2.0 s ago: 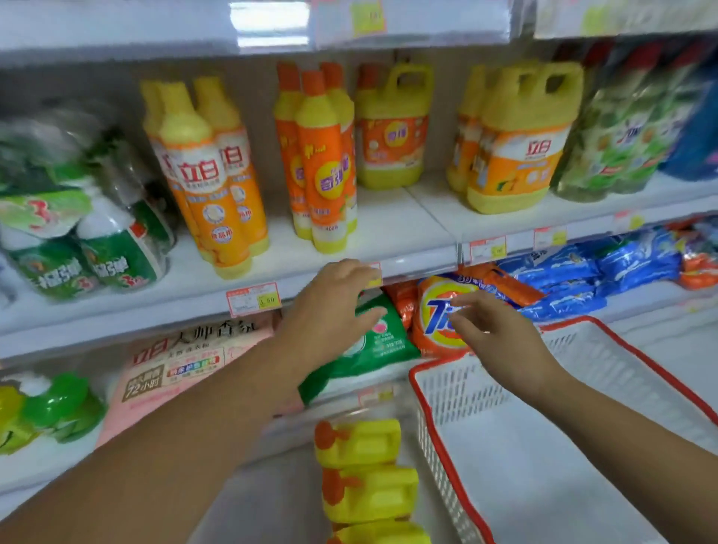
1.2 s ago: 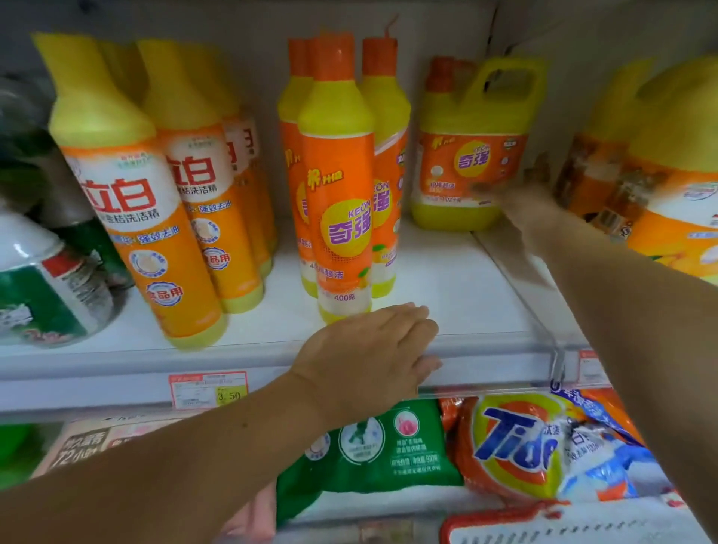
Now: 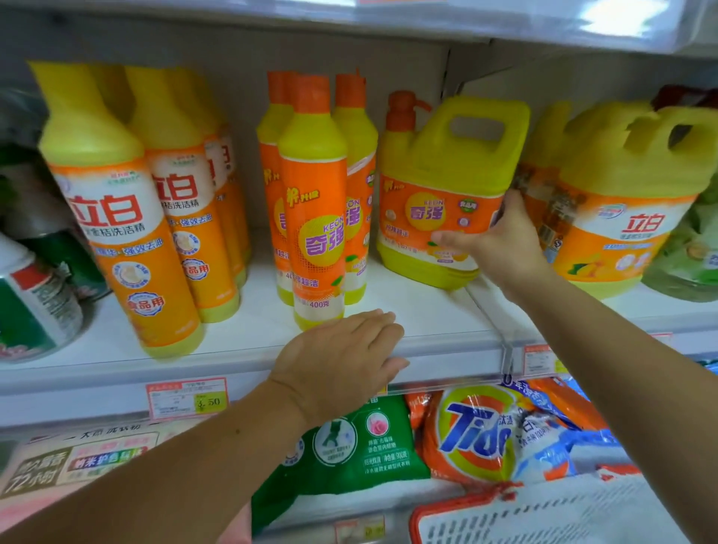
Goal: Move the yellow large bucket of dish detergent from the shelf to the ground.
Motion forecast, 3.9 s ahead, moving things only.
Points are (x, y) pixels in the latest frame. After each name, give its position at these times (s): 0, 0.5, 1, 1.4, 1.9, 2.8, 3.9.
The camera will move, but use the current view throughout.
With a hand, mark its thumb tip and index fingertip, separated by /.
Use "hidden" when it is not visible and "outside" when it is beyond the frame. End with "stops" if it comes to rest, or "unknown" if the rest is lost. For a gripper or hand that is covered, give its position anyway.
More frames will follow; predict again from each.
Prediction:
large yellow detergent jug with orange pump: (447, 200) outside outside hidden outside hidden (506, 239)
left hand: (402, 355)/(391, 326) (488, 425)/(426, 290) outside outside outside/(368, 539) outside (474, 318)/(427, 251)
right hand: (430, 236)/(474, 193) (668, 417)/outside outside unknown

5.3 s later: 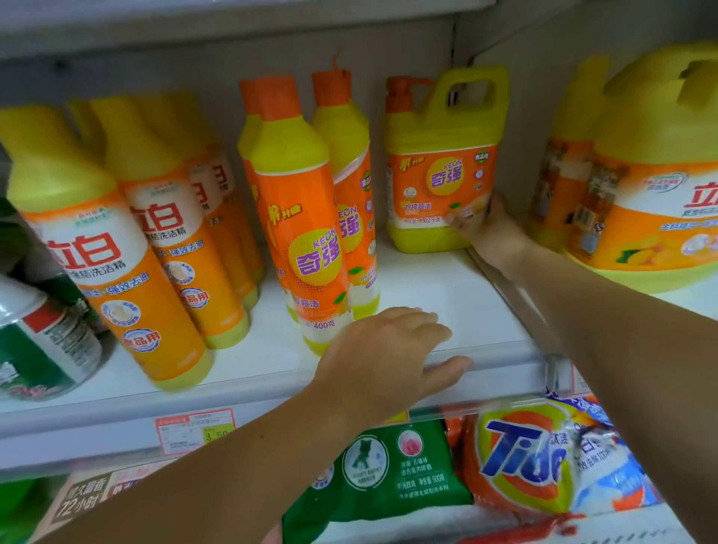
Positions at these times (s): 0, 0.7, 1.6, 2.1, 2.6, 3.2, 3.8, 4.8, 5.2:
large yellow detergent jug with orange pump: outside outside outside outside (520, 213) (469, 188) (459, 174) stops
left hand: (460, 358)/(441, 335) outside outside outside/(449, 429) (433, 371)/(428, 317) (428, 372)/(411, 342) (425, 376)/(416, 342) outside outside
right hand: (445, 217)/(473, 192) outside outside outside/(598, 434) (511, 270)/(540, 196) (463, 246)/(497, 198) (492, 242)/(519, 217) outside outside

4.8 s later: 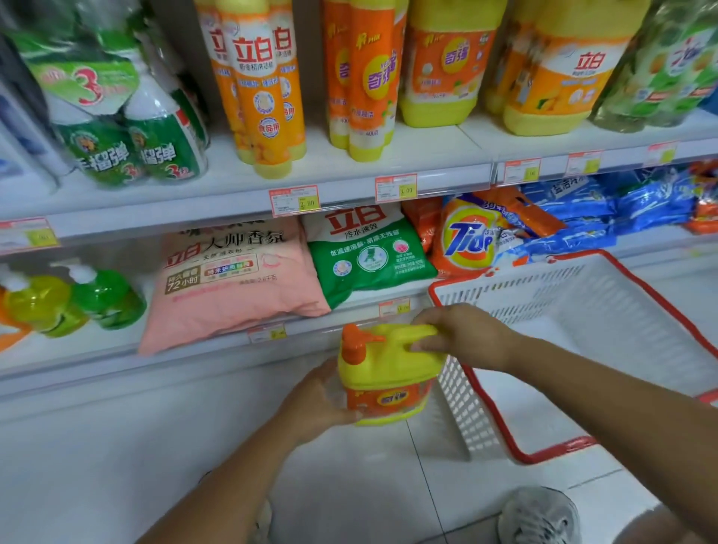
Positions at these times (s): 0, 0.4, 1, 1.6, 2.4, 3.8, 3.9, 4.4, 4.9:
large yellow detergent jug with orange pump: (388, 372) (464, 235) (500, 84) (474, 59) (443, 18) stops
large yellow detergent jug with orange pump: (369, 347) (369, 347) (369, 347) (369, 347) (369, 347) (480, 181) (504, 130) (489, 79) (482, 78)
left hand: (369, 416)/(357, 359) (436, 310)/(408, 264) (474, 127)/(442, 90) (436, 166)/(420, 154) (434, 168)/(433, 142) (467, 215)/(442, 160) (490, 168)/(464, 100) (480, 109)/(449, 62) (445, 165)/(431, 112)
right hand: (410, 347)/(408, 333) (472, 296)/(477, 218) (478, 131)/(513, 79) (476, 90)/(489, 46) (487, 133)/(492, 115) (486, 218)/(499, 179) (500, 172)/(518, 138) (496, 113)/(525, 66) (478, 119)/(526, 62)

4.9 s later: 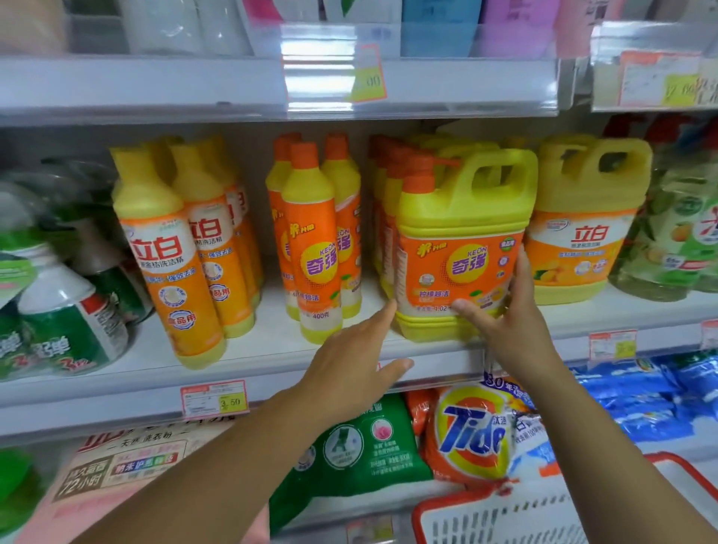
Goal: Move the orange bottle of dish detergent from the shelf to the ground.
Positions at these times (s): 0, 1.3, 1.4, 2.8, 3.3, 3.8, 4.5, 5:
slim orange dish detergent bottle: (313, 245) (279, 276) (305, 284) outside outside outside outside outside
left hand: (413, 357)/(396, 289) (282, 377)/(264, 279) (270, 410)/(276, 293) outside outside outside outside (274, 414)/(280, 351)
right hand: (452, 301)/(506, 237) (253, 312)/(288, 238) (256, 324)/(304, 241) (475, 500)/(470, 370) outside/(398, 436) outside outside (347, 432)/(356, 391)

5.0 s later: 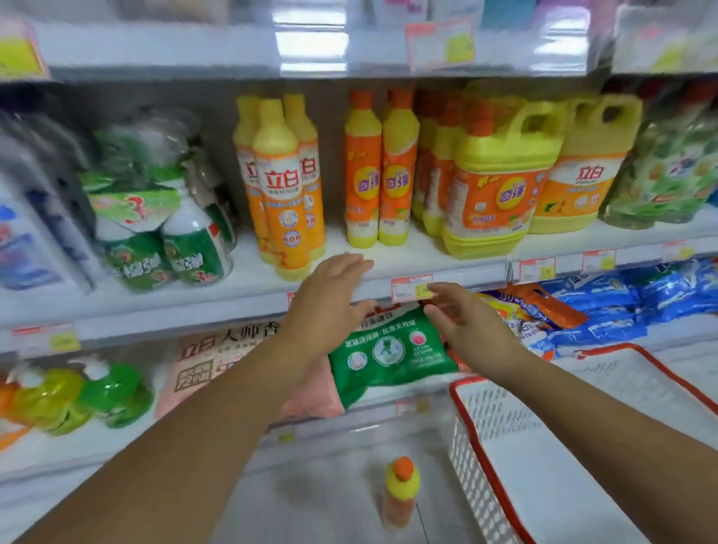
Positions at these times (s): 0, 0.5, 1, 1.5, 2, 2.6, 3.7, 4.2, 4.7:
slim orange dish detergent bottle: (397, 170) (396, 169) (411, 187) (480, 300) (477, 343) (488, 340) (473, 375) (475, 382) (503, 354)
left hand: (371, 300)/(367, 259) (369, 292)/(365, 259) (402, 273)/(365, 213) (470, 416)/(445, 316) (455, 431)/(453, 352) (481, 416)/(458, 343) (455, 426)/(453, 349) (454, 433)/(450, 352) (496, 414)/(491, 346)
right hand: (426, 307)/(425, 285) (379, 200)/(418, 158) (389, 215)/(405, 187) (463, 276)/(485, 211) (501, 295)/(505, 239) (508, 307)/(517, 248) (560, 276)/(521, 278) (597, 283)/(514, 277) (544, 330)/(504, 295)

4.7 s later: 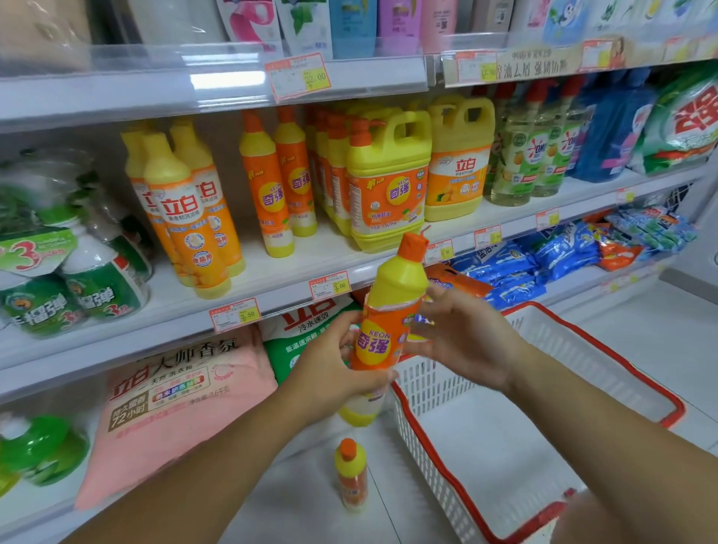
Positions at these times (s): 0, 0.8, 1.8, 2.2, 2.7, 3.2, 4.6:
slim orange dish detergent bottle: (385, 329) (467, 438) (448, 428) stops
slim orange dish detergent bottle: (267, 186) (267, 186) (267, 186) (262, 187) (272, 194) (336, 271) (352, 294)
left hand: (394, 381)/(381, 324) (419, 404)/(406, 373) (286, 301)/(282, 272) (271, 300)/(268, 276) (268, 282)/(234, 229) (363, 350)/(336, 288) (347, 375)/(331, 305)
right hand: (415, 303)/(388, 281) (447, 437)/(470, 434) (368, 280)/(364, 265) (251, 208)/(283, 175) (263, 230)/(277, 189) (314, 260)/(330, 225) (355, 282)/(360, 243)

